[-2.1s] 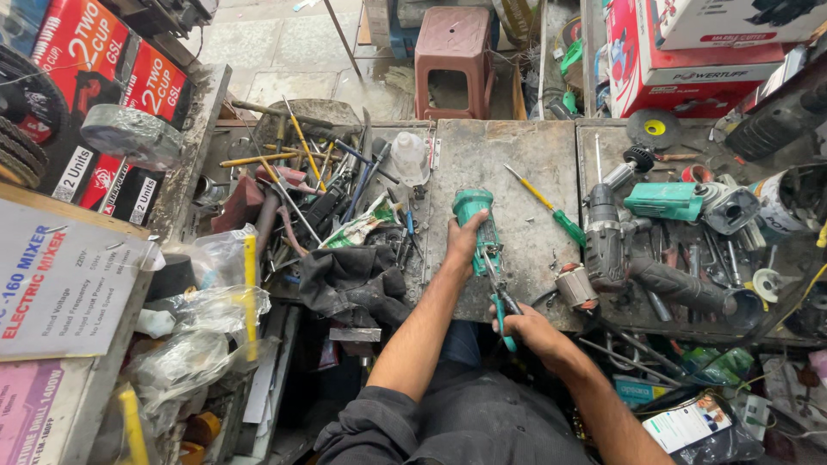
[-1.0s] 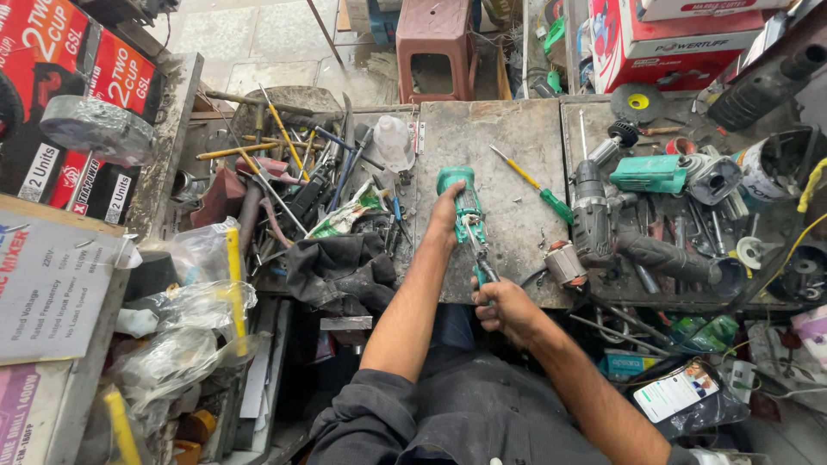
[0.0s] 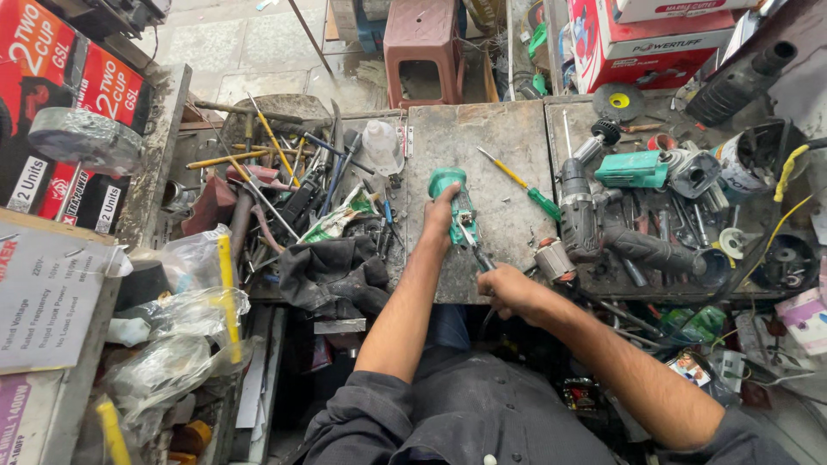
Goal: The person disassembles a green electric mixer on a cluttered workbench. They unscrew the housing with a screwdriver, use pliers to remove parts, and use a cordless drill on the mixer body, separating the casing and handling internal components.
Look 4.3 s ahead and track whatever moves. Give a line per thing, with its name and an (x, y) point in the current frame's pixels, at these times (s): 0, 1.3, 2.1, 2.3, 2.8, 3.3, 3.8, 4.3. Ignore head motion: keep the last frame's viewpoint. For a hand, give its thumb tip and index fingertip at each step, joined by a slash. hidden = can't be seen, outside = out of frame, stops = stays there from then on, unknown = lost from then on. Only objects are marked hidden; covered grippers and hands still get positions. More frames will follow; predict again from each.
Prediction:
teal-handled pliers: (481, 258) (498, 266) (486, 238) stops
gray cordless drill: (585, 221) (585, 221) (585, 221) (585, 221) (585, 221) (593, 224) (578, 327) (568, 336)
left hand: (458, 180)/(461, 188) (432, 181)/(454, 183) (432, 192)/(461, 196) (432, 191)/(458, 196) (428, 189)/(448, 192) (443, 185)/(456, 193) stops
right hand: (481, 286)/(481, 284) (508, 294)/(482, 273) (479, 261)/(498, 227) (480, 267)/(499, 234) (615, 260)/(606, 199) (589, 260)/(612, 211) (557, 354)/(568, 314) (546, 364)/(556, 323)

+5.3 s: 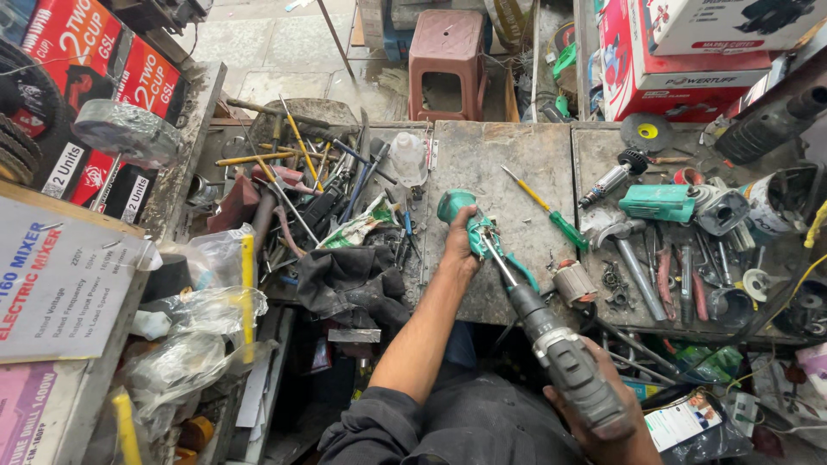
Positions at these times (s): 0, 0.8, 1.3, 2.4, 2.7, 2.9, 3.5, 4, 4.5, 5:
green motor housing: (470, 223) (467, 226) (458, 205) (453, 201) (436, 204) (432, 207) (465, 226) (465, 220) stops
gray cordless drill: (575, 367) (580, 376) (595, 377) (613, 276) (607, 254) (604, 254) (603, 255) (630, 292) (587, 350) (582, 368)
left hand: (472, 205)/(480, 210) (473, 210)/(477, 217) (479, 201)/(454, 194) (480, 219)/(444, 194) (469, 216)/(429, 192) (455, 207)/(427, 195) (454, 203)/(474, 212) (454, 198)/(472, 207) (461, 196)/(476, 206) (461, 195)/(473, 205)
right hand: (551, 389)/(574, 338) (554, 404)/(570, 358) (569, 406)/(590, 359) (611, 320)/(638, 252) (612, 291)/(625, 229) (640, 268)/(621, 227) (636, 273)/(621, 229) (603, 318)/(625, 282) (562, 379)/(578, 338) (558, 397)/(574, 349)

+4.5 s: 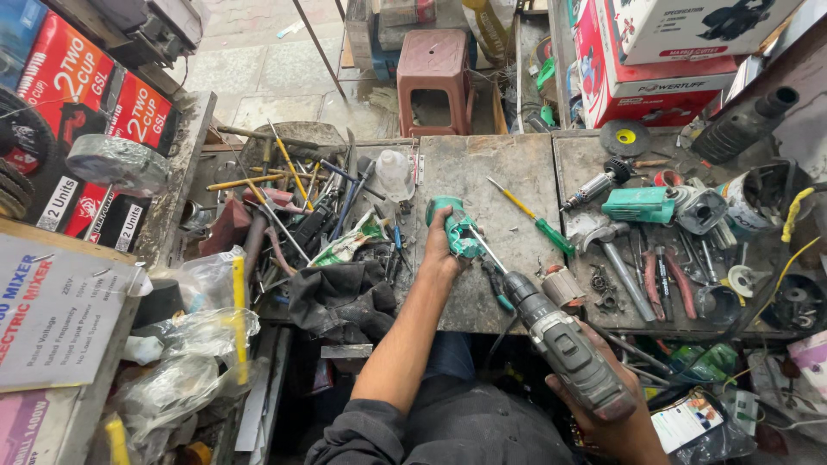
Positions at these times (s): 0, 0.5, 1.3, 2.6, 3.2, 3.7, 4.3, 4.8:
green motor housing: (455, 227) (451, 227) (453, 227) (436, 218) (445, 231) (454, 235) (449, 237) (446, 234)
gray cordless drill: (574, 351) (570, 370) (553, 360) (569, 354) (565, 345) (570, 340) stops
left hand: (448, 207)/(464, 215) (448, 206)/(461, 215) (456, 213)/(464, 219) (455, 211)/(434, 210) (458, 228)/(454, 221) (465, 233)/(462, 228) (457, 231)/(463, 233) (454, 228)/(456, 229)
right hand: (552, 381)/(565, 340) (549, 400)/(562, 351) (531, 384)/(558, 324) (545, 382)/(556, 349) (544, 370)/(545, 351) (550, 365)/(548, 354) stops

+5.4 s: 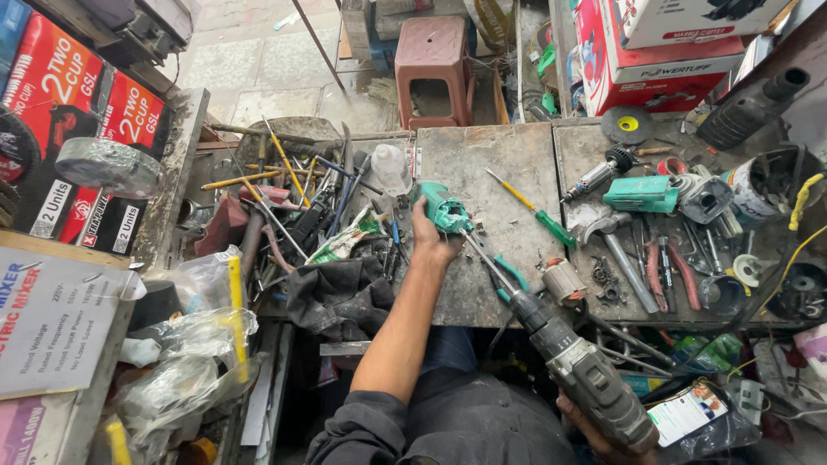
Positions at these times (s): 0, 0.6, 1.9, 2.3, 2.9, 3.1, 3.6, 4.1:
green motor housing: (443, 209) (440, 211) (455, 223) (449, 222) (425, 222) (438, 234) stops
gray cordless drill: (588, 377) (577, 382) (555, 372) (554, 369) (596, 366) (593, 350) (576, 335) (578, 335)
left hand: (423, 195)/(447, 194) (435, 196)/(448, 197) (452, 209)/(464, 214) (445, 207)/(455, 210) (420, 211)/(435, 209) (429, 223)/(450, 218) (430, 220)/(453, 224) (436, 217)/(453, 222)
right hand: (565, 402)/(574, 371) (554, 405)/(563, 365) (533, 394)/(545, 350) (534, 393)/(542, 353) (568, 398)/(578, 370) (570, 377)/(571, 360) (557, 360)/(552, 348) (560, 361)/(560, 344)

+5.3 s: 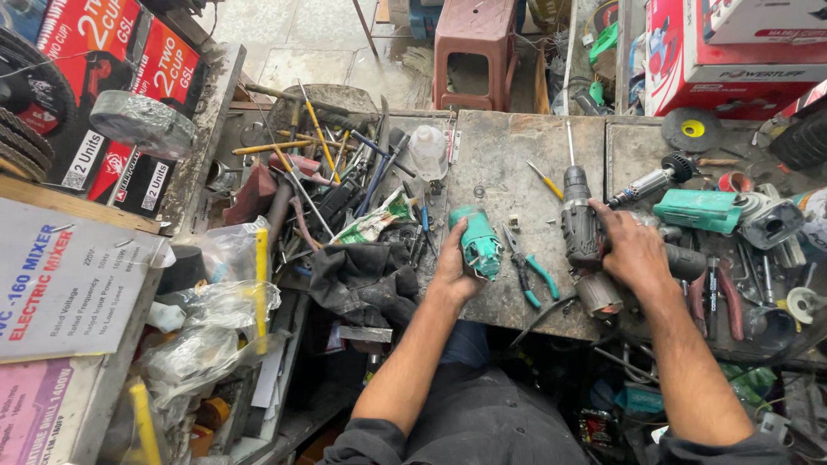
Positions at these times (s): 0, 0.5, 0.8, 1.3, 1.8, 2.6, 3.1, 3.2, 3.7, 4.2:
green motor housing: (477, 242) (517, 257) (517, 250) (539, 242) (528, 235) (494, 230) (451, 209) (456, 208) (461, 189) (428, 199)
black cloth rag: (362, 283) (362, 283) (362, 283) (338, 273) (346, 270) (281, 214) (293, 228) stops
left hand: (464, 219)/(482, 223) (493, 227)/(528, 238) (485, 233)/(513, 269) (390, 272)/(384, 253) (290, 219)/(284, 207) (307, 196)/(282, 180) (393, 263)/(386, 233) (398, 266)/(388, 237) (444, 245)/(433, 221) (359, 241)/(371, 214)
right hand: (610, 254)/(596, 200) (520, 292)/(517, 230) (511, 284)/(519, 233) (587, 222)/(543, 215) (580, 205)/(530, 200) (511, 213)/(497, 199) (447, 205)/(459, 185) (449, 205)/(462, 181) (451, 186)/(467, 157) (409, 204)/(436, 171)

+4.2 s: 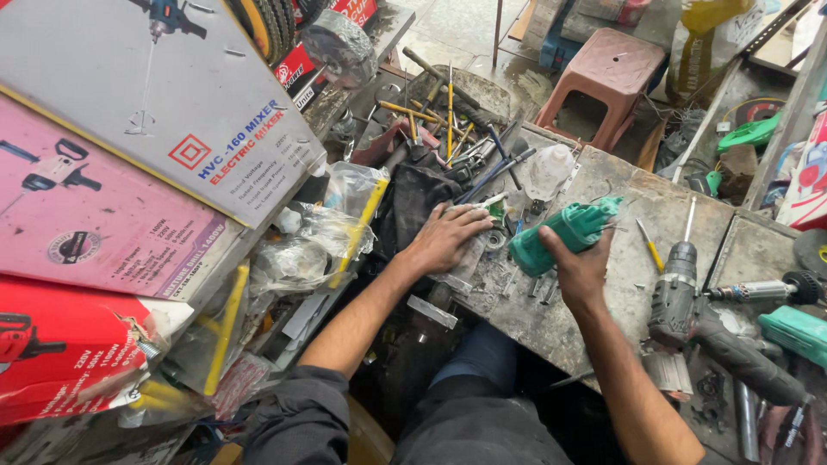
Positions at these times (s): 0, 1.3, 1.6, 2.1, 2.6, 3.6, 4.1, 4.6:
green motor housing: (562, 235) (499, 227) (532, 216) (515, 227) (508, 227) (505, 223) (516, 228) (531, 227)
left hand: (468, 243)/(490, 225) (474, 219)/(485, 210) stops
right hand: (544, 233)/(579, 214) (470, 241)/(497, 200) (496, 226)/(535, 190) (485, 244)/(514, 199) (483, 237)/(509, 196) (480, 242)/(504, 197) (488, 244)/(515, 203) (496, 236)/(537, 202)

